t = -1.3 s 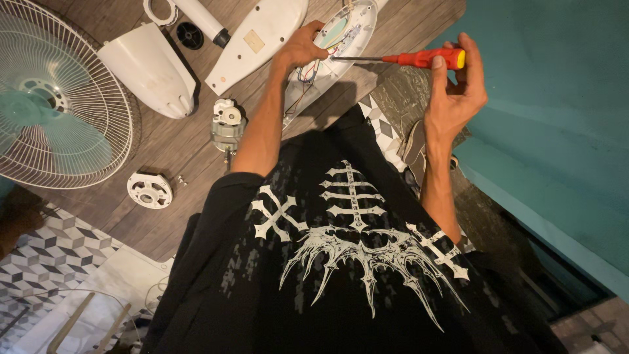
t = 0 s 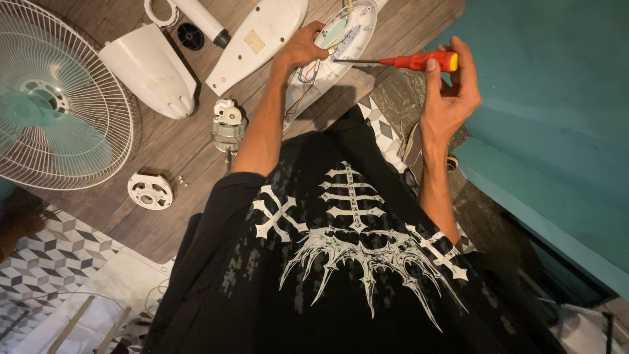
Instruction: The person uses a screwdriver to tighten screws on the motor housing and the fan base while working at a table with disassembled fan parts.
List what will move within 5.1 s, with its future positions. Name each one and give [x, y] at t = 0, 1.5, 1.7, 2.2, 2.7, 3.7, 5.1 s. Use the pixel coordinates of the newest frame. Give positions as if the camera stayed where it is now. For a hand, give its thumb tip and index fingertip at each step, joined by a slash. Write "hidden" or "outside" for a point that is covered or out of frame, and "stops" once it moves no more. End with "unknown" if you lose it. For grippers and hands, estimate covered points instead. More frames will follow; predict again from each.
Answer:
red and yellow screwdriver: [403, 61] [395, 63] [383, 70] [372, 67] [374, 62] [380, 66] [357, 63]
right hand: [432, 60]/[456, 37] [421, 66]/[442, 41] [405, 80]/[422, 57] [379, 79]/[393, 52] [385, 70]/[401, 32] [403, 78]/[416, 37] [365, 75]/[376, 35]

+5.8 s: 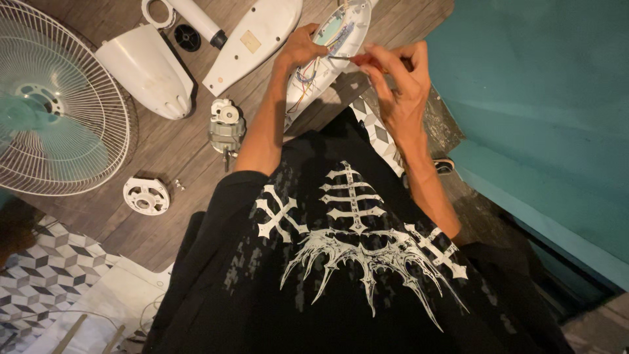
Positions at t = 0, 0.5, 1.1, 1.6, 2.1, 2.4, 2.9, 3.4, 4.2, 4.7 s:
right hand: [363, 70]/[370, 41] [365, 69]/[372, 37] [366, 74]/[369, 33] [366, 75]/[369, 41] [360, 73]/[371, 38] [353, 70]/[362, 36] [354, 72]/[359, 44] [355, 76]/[360, 51] [358, 78]/[367, 52] [357, 68]/[375, 55]

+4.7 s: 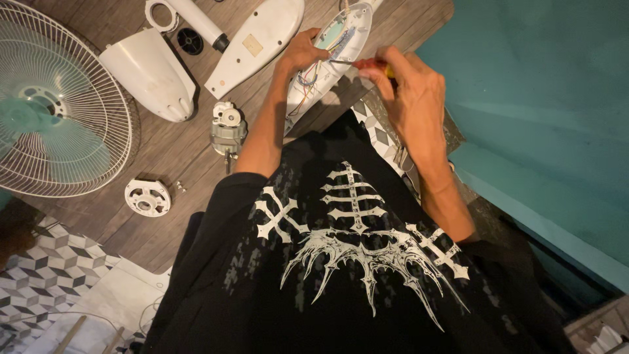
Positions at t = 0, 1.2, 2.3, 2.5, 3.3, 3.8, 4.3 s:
right hand: [361, 72]/[379, 60] [368, 62]/[381, 51] [368, 66]/[396, 77] [366, 67]/[381, 55] [370, 67]/[378, 49] [372, 62]/[390, 35] [366, 63]/[395, 80]

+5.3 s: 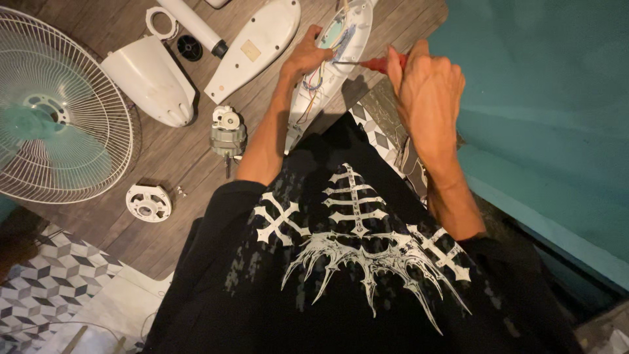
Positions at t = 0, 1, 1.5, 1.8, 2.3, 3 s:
red and yellow screwdriver: [375, 64] [374, 53] [369, 56] [370, 51] [376, 51] [442, 52]
left hand: [333, 55]/[323, 29] [333, 57]/[326, 34] [334, 55]/[328, 33] [334, 55]/[329, 33] [335, 55]/[329, 32] [337, 52]/[327, 42]
right hand: [387, 51]/[414, 55] [369, 59]/[382, 15] [358, 68]/[366, 30] [378, 59]/[389, 19] [380, 60]/[396, 23] [469, 48]/[526, 12]

